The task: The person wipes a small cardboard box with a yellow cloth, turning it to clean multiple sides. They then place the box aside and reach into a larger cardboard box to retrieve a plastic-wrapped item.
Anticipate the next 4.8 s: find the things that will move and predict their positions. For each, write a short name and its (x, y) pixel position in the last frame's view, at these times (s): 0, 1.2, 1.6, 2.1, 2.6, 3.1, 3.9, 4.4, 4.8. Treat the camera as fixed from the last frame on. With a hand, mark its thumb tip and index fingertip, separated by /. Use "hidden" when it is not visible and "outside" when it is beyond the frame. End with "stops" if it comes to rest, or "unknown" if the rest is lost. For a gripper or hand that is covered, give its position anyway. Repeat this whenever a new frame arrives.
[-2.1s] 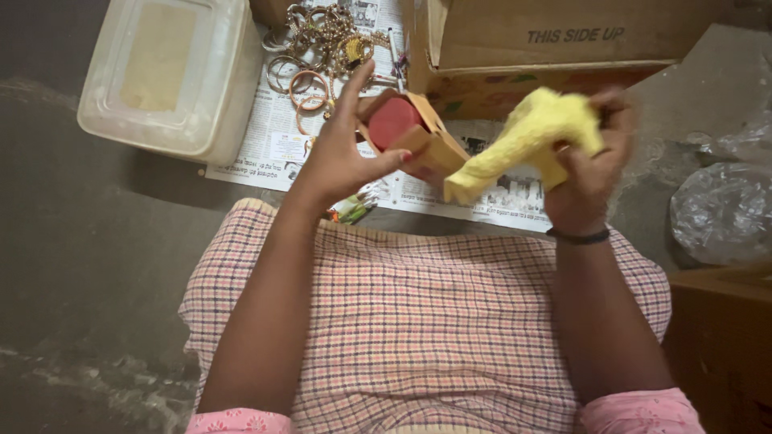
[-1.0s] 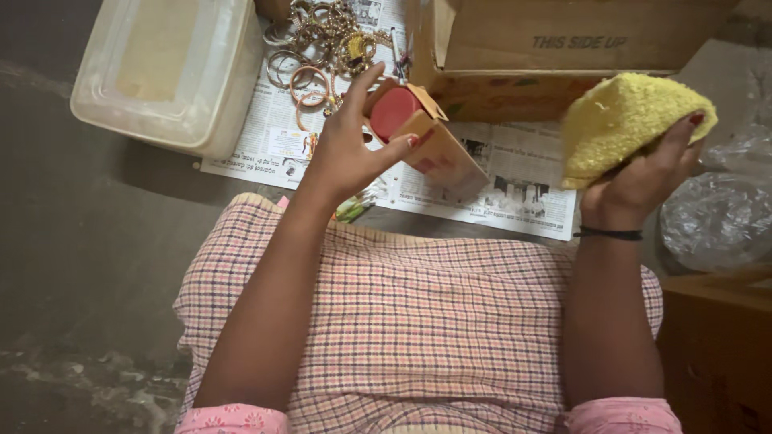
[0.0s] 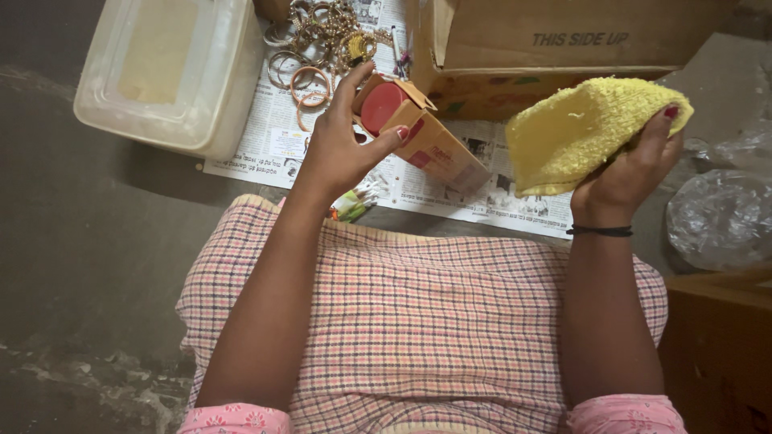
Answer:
small orange cardboard box: (422, 136) (439, 199) (441, 176) (457, 161) (414, 127) (407, 125) (409, 122) (394, 126) (403, 129)
yellow cloth: (591, 130) (455, 157) (470, 165) (579, 143) (586, 129) (637, 113) (564, 132) (534, 137) (739, 139)
left hand: (402, 135)/(367, 63) (475, 212)/(438, 78) (471, 213)/(445, 85) (457, 204)/(437, 78) (395, 112)/(355, 59) (370, 103)/(336, 79) (361, 96)/(339, 78) (364, 121)/(342, 79) (352, 106)/(330, 93)
right hand: (678, 112)/(651, 95) (457, 202)/(458, 154) (454, 189)/(468, 159) (664, 111)/(628, 97) (681, 116)/(645, 94) (723, 118)/(692, 93) (614, 102)/(599, 85) (574, 104)/(563, 108) (550, 181)/(534, 168)

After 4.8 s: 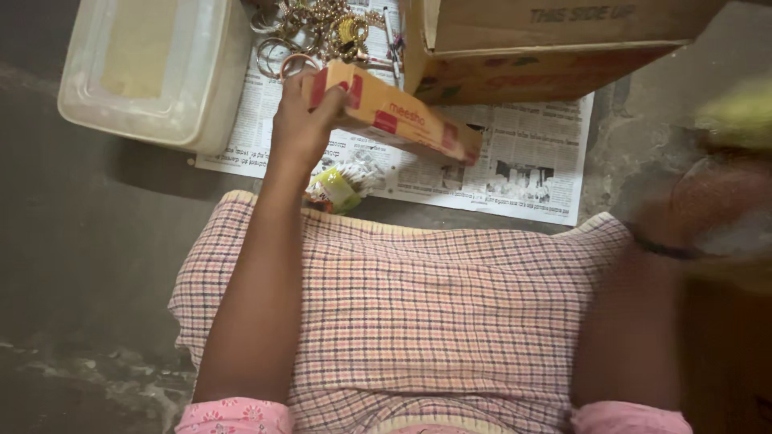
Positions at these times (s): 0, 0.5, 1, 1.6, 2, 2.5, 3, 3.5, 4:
small orange cardboard box: (396, 116) (396, 115) (387, 117) (383, 116) (394, 141) (399, 144) (392, 141) (394, 140) (396, 146)
yellow cloth: (742, 117) (680, 51) (502, 152) (439, 153) (691, 58) (471, 205) (584, 112) (576, 125) (570, 127)
left hand: (341, 93)/(319, 80) (337, 92)/(324, 84) (333, 96)/(318, 79) (335, 102)/(326, 76) (323, 134)/(334, 74) (318, 133)/(325, 78) (314, 127)/(321, 72) (315, 128)/(324, 73) (363, 136)/(314, 77)
right hand: (547, 166)/(531, 153) (691, 135)/(684, 108) (542, 175)/(526, 166) (493, 205)/(480, 192) (668, 140)/(681, 101) (477, 208)/(463, 186) (661, 110)/(652, 96) (665, 113)/(660, 97) (655, 113)/(646, 99)

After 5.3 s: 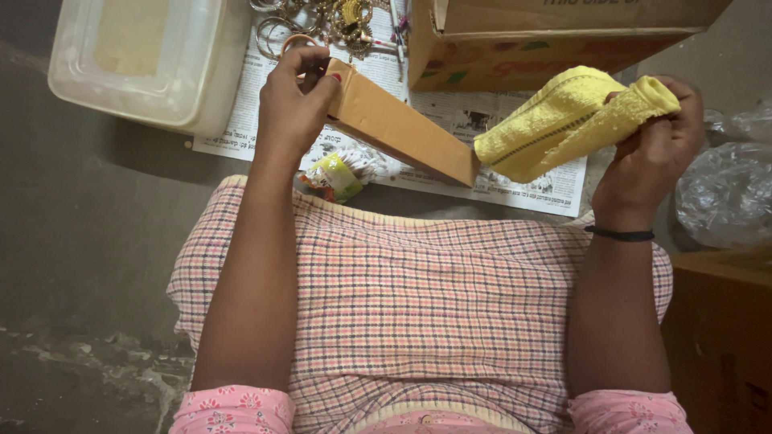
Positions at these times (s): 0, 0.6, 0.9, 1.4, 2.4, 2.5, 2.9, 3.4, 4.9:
yellow cloth: (571, 122) (571, 121) (571, 121) (571, 121) (571, 122) (571, 122) (571, 123) (570, 124) (483, 150)
right hand: (655, 112)/(651, 89) (653, 113)/(651, 88) (652, 116)/(650, 90) (655, 113)/(653, 86) (651, 114)/(649, 92) (652, 112)/(650, 90) (654, 113)/(648, 92) (648, 110)/(641, 88) (498, 146)/(501, 128)

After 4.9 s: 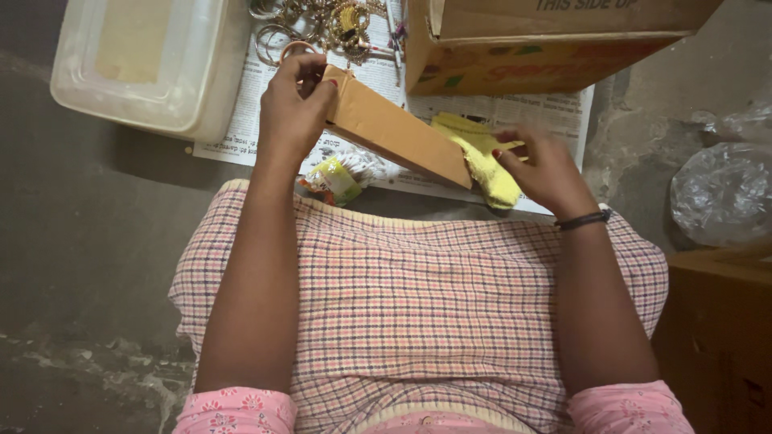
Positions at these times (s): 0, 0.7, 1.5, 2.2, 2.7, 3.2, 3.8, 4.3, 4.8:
right hand: (495, 150)/(497, 133) (487, 155)/(491, 142) (472, 174)/(475, 158) (472, 175)/(469, 159) (470, 180)/(465, 175) (468, 181)/(474, 160) stops

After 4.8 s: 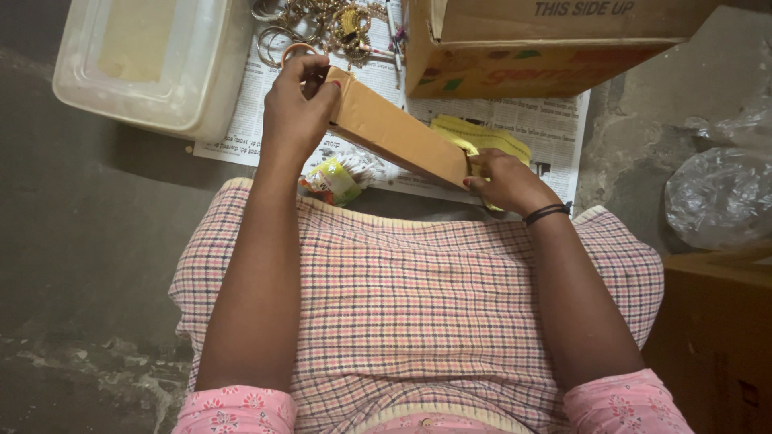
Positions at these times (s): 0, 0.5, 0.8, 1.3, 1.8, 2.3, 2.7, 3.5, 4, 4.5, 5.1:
small orange cardboard box: (396, 130) (396, 130) (395, 131) (395, 131) (396, 131) (398, 131) (398, 132) (373, 117) stops
yellow cloth: (480, 142) (480, 142) (480, 142) (480, 142) (480, 142) (476, 127) (477, 114) (409, 139) (404, 142) (407, 140) (413, 136)
right hand: (467, 182)/(478, 162) (466, 181)/(475, 161) (466, 181)/(476, 161) (466, 181)/(474, 163) (465, 177)/(475, 157) (487, 141)/(490, 117) (510, 127)/(499, 100) (408, 196)/(412, 167) (412, 188)/(411, 133) (403, 208)/(381, 171) (408, 198)/(416, 161)

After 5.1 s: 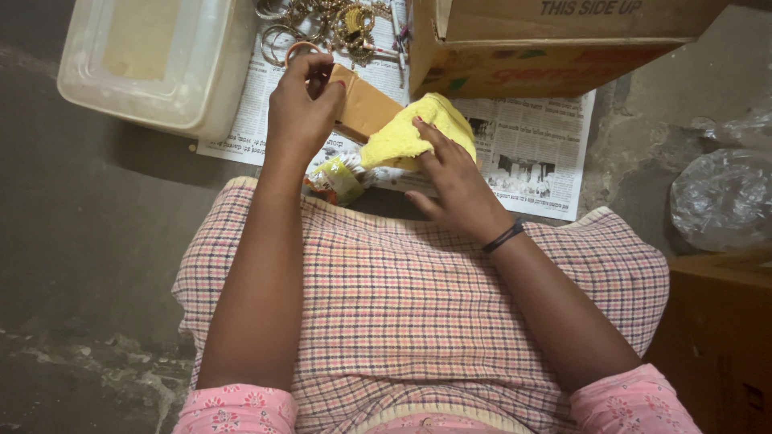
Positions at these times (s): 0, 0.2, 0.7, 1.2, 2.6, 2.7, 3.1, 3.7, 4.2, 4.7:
small orange cardboard box: (375, 113) (376, 114) (376, 116) (377, 116) (378, 117) (378, 117) (378, 117) (382, 123) (398, 132) (396, 126)
yellow cloth: (416, 134) (417, 134) (421, 135) (421, 134) (428, 134) (428, 134) (428, 134) (432, 136) (513, 136) (475, 133)
right hand: (411, 197)/(419, 160) (411, 196)/(418, 156) (414, 194)/(421, 150) (414, 194)/(424, 153) (416, 190)/(427, 143) unknown

